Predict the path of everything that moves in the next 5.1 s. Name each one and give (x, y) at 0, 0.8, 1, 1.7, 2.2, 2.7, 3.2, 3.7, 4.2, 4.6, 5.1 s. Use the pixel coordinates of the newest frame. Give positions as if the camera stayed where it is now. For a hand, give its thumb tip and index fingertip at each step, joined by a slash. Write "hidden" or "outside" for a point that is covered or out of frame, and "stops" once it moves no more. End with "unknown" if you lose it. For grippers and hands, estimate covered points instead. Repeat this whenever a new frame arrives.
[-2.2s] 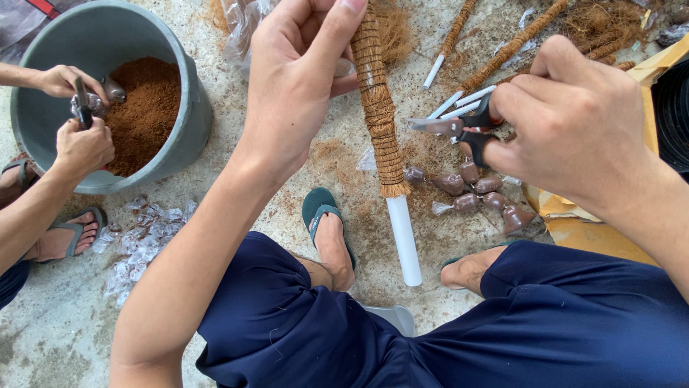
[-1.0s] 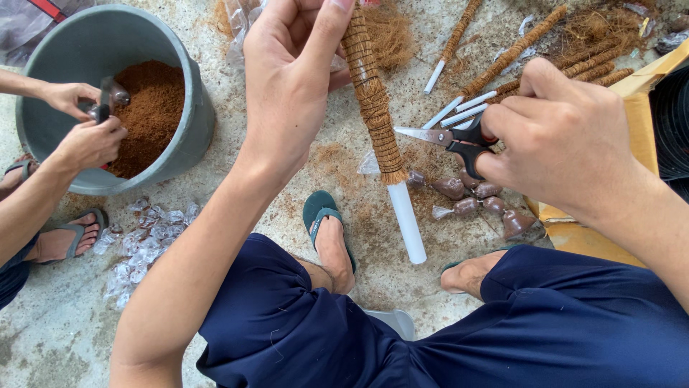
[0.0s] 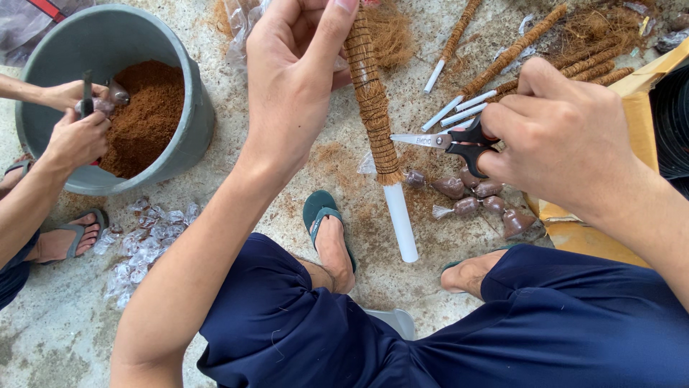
coir-wrapped pole with white pipe end: (375, 113) (379, 113) (380, 113) (380, 112) (377, 109) (371, 106) (366, 103) (375, 116) (383, 127) stops
left hand: (341, 3)/(353, 13) (347, 6)/(360, 14) (354, 10)/(363, 16) (362, 5)/(361, 22) (363, 9)/(359, 15) (350, 6)/(340, 18) (350, 11)/(337, 24) (365, 21)/(362, 31) (380, 28)/(378, 40) (388, 35)/(384, 47) (390, 40)/(385, 52)
right hand: (491, 141)/(506, 137) (485, 146)/(506, 135) (484, 149)/(503, 138) (485, 146)/(510, 136) (483, 152)/(511, 140) (490, 159)/(517, 155) (488, 166)/(515, 161) (484, 153)/(510, 142) (487, 141)/(515, 135) (502, 139)/(522, 130) (501, 149)/(520, 142)

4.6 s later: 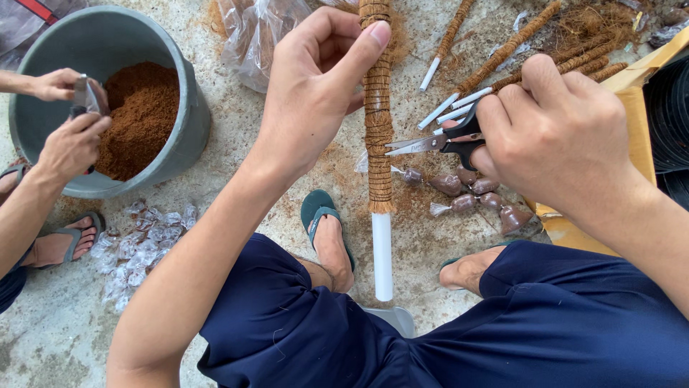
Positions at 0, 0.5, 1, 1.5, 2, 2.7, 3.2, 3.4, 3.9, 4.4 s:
coir-wrapped pole with white pipe end: (378, 129) (376, 130) (379, 131) (375, 131) (394, 118) (389, 129) (389, 125) stops
black-handled scissors: (444, 141) (444, 145) (438, 151) (438, 150) (455, 125) (451, 124) (450, 117) (445, 126) (452, 117) (445, 124)
left hand: (381, 33)/(377, 45) (382, 38)/(378, 50) (383, 40)/(374, 49) (391, 40)/(376, 51) (401, 53)/(414, 45) (405, 56)/(403, 52) (404, 57)/(399, 48) (404, 58)/(401, 50) (402, 55)/(399, 49) (393, 45)/(395, 44)
right hand: (497, 136)/(517, 127) (496, 146)/(515, 138) (484, 151)/(502, 136) (489, 146)/(508, 138) (439, 144)/(482, 122) (495, 120)/(506, 108) (484, 116)/(510, 106) (486, 129)/(508, 116) (491, 116)/(512, 112) (479, 129)/(504, 117)

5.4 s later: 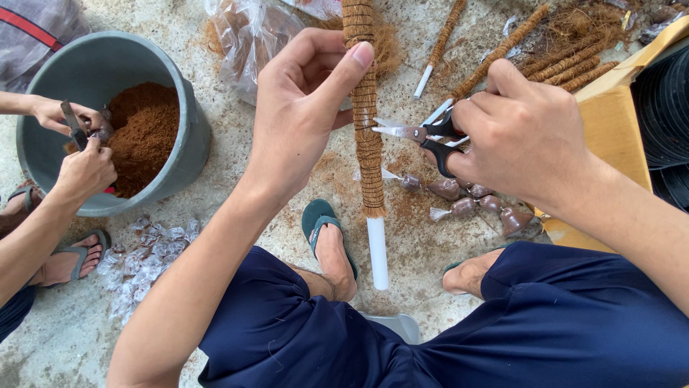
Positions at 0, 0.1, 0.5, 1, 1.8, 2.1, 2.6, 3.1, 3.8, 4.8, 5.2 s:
coir-wrapped pole with white pipe end: (366, 127) (366, 128) (366, 128) (366, 127) (357, 130) (360, 121) (414, 84) (410, 131) (395, 141) (398, 140) (395, 132)
black-handled scissors: (423, 134) (423, 131) (423, 131) (427, 137) (420, 137) (424, 133) (513, 59) (441, 107) (447, 90) (452, 92) (469, 81)
left hand: (363, 53)/(365, 51) (365, 53)/(366, 51) (363, 55)/(364, 54) (363, 53)/(363, 50) (355, 52)/(360, 56) (355, 55)/(361, 57) (404, 119)/(415, 99) (400, 91)/(415, 80) (403, 108)/(392, 96) (404, 107)/(406, 93) (413, 115)/(397, 91)
right hand: (457, 141)/(476, 132) (454, 139)/(476, 131) (454, 136)/(479, 130) (464, 142)/(478, 131) (457, 140)/(475, 135) (456, 137)/(471, 131) (454, 95)/(456, 93) (409, 152)/(423, 146) (440, 107)/(489, 96) (443, 110)/(497, 101) (463, 90)/(508, 93)

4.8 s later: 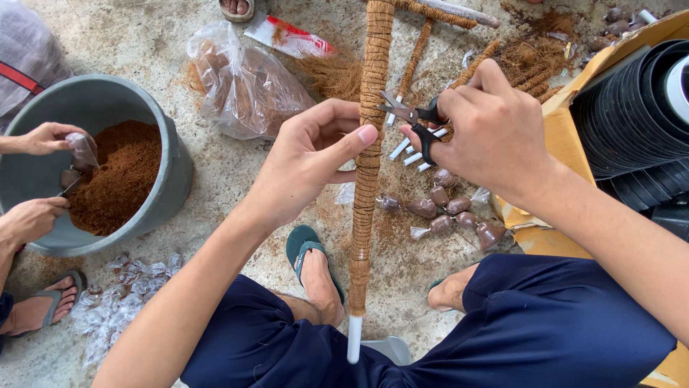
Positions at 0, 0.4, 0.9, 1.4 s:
coir-wrapped pole with white pipe end: (369, 160) (366, 152) (367, 126) (365, 135)
black-handled scissors: (416, 116) (430, 107) (453, 78) (467, 69)
left hand: (371, 131)/(375, 119) (380, 138)/(366, 117) (378, 146)/(369, 124) (367, 147)/(376, 140)
right hand: (409, 132)/(454, 123) (426, 114)/(463, 116) (420, 106)/(450, 119) (417, 94)/(422, 74)

